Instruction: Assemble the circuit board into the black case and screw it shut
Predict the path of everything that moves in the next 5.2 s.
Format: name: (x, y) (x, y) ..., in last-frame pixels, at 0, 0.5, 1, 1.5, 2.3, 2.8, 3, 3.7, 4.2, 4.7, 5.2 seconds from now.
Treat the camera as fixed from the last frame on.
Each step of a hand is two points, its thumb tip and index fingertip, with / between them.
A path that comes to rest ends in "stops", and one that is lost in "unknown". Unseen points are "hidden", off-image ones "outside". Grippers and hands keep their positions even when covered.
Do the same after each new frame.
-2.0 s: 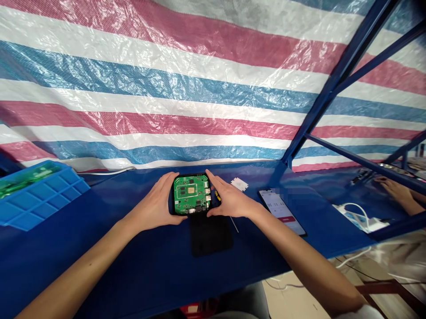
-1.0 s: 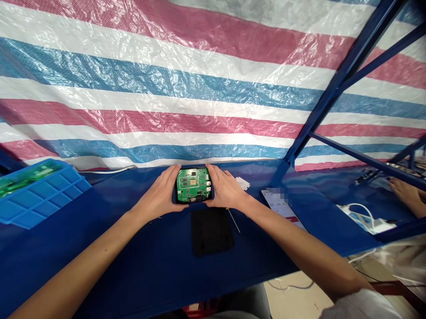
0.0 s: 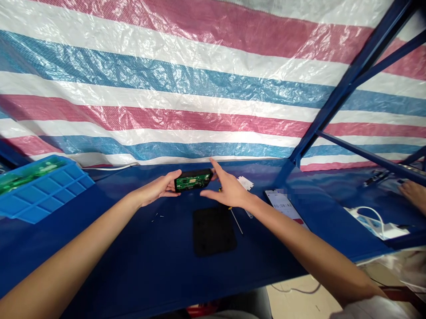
green circuit board: (193, 182) (194, 202) (193, 197) (192, 192) (193, 191) (191, 192) (192, 189) (206, 202) (206, 210) stops
black plastic case shell: (193, 179) (194, 187) (194, 187) (192, 168) (178, 170) stops
left hand: (182, 170)/(190, 183) (190, 199)/(188, 175) (188, 204)/(189, 173) (189, 178)/(185, 160) (182, 200)/(180, 180) (187, 210)/(186, 183) (188, 208)/(186, 179) (198, 221)/(197, 181) (197, 232)/(199, 193) (198, 232)/(198, 203) (198, 236)/(200, 197)
right hand: (202, 192)/(208, 157) (206, 198)/(200, 173) (202, 203)/(198, 171) (204, 179)/(206, 160) (205, 204)/(202, 177) (199, 208)/(196, 181) (201, 207)/(196, 176) (219, 223)/(214, 177) (218, 236)/(211, 188) (219, 238)/(210, 200) (219, 242)/(209, 191)

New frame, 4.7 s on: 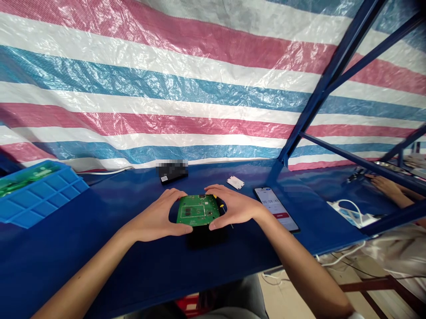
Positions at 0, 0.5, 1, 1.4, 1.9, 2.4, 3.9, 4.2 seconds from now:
green circuit board: (198, 210) (198, 209) (202, 197) (202, 196) (199, 208) (187, 189) (184, 184) (184, 184)
black plastic case shell: (173, 173) (173, 173) (172, 172) (171, 172) (169, 171) (167, 171) (185, 206) (178, 219)
left hand: (190, 228)/(191, 202) (191, 232)/(192, 196) (174, 185)/(165, 165) (166, 184)/(160, 166) unknown
right hand: (210, 232)/(202, 198) (210, 236)/(201, 190) (210, 220)/(209, 179) (209, 220)/(209, 180) (207, 229)/(202, 191) (192, 204)/(191, 178) (198, 188)/(204, 195) (196, 189)/(197, 196)

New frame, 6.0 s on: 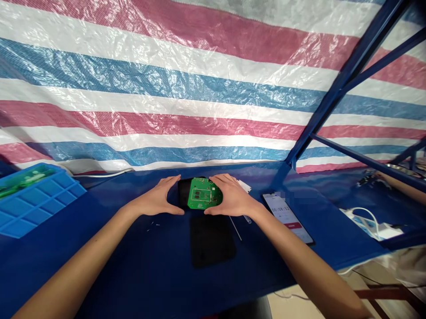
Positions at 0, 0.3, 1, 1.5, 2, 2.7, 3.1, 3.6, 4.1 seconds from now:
green circuit board: (204, 194) (200, 198) (195, 197) (195, 196) (192, 188) (190, 189) (197, 180) (198, 184) (198, 195)
left hand: (184, 212)/(181, 176) (194, 222)/(192, 179) (188, 219)/(189, 186) (191, 216)/(190, 185) (191, 205)/(187, 178) (192, 207)/(194, 177) (188, 205)/(182, 166) (193, 208)/(193, 179) (191, 214)/(192, 183)
right hand: (204, 215)/(206, 180) (203, 219)/(199, 184) (209, 203)/(209, 173) (203, 214)/(199, 184) (200, 205)/(198, 182) (191, 208)/(183, 180) (195, 196)/(192, 154) (202, 199)/(201, 164) (205, 215)/(200, 174)

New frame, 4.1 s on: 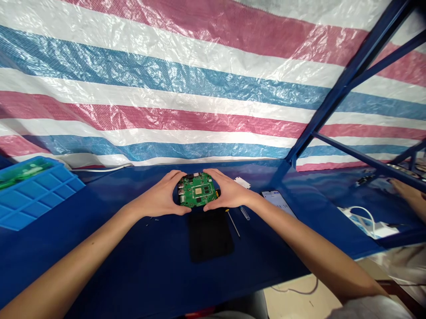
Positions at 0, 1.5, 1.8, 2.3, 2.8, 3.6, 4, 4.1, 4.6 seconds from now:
green circuit board: (198, 191) (217, 182) (216, 183) (215, 184) (215, 182) (197, 189) (194, 187) stops
left hand: (190, 210)/(191, 179) (180, 186)/(179, 178) (179, 185)/(178, 178) (184, 187)/(180, 182) (175, 183)/(180, 172) (180, 191)/(176, 178) (184, 194)/(182, 177) (185, 199)/(182, 174) (186, 200)/(184, 173)
right hand: (204, 211)/(200, 170) (220, 197)/(221, 169) (219, 198)/(219, 170) (218, 199)/(219, 171) (218, 198)/(219, 170) (200, 205)/(203, 177) (196, 202)/(199, 177) stops

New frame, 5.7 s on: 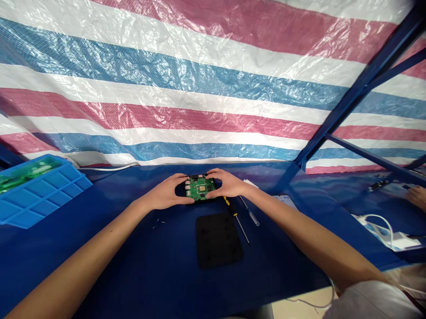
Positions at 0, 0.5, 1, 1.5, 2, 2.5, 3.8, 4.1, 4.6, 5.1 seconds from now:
left hand: (194, 201)/(193, 180) (196, 202)/(193, 182) (196, 199)/(194, 184) (193, 187)/(190, 186) (195, 188)/(192, 186) (193, 177)/(189, 173) (197, 204)/(195, 181) stops
right hand: (206, 199)/(203, 180) (206, 202)/(202, 179) (203, 200)/(202, 179) (200, 180)/(200, 177) (202, 178)/(201, 177) (198, 185)/(198, 169) (211, 206)/(204, 178) stops

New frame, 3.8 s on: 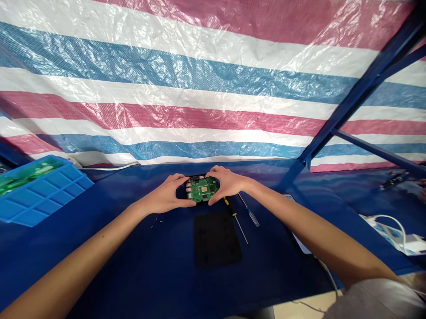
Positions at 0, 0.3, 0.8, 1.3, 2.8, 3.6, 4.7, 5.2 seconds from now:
left hand: (195, 204)/(194, 180) (196, 206)/(195, 179) (195, 206)/(194, 181) (194, 206)/(195, 181) (193, 202)/(194, 186) (194, 200)/(192, 185) (197, 189)/(195, 185) (199, 195)/(195, 182)
right hand: (209, 206)/(203, 177) (208, 206)/(203, 177) (207, 206)/(202, 179) (207, 207)/(204, 180) (211, 196)/(207, 181) (215, 192)/(217, 177) (210, 192)/(211, 184) (211, 198)/(210, 180)

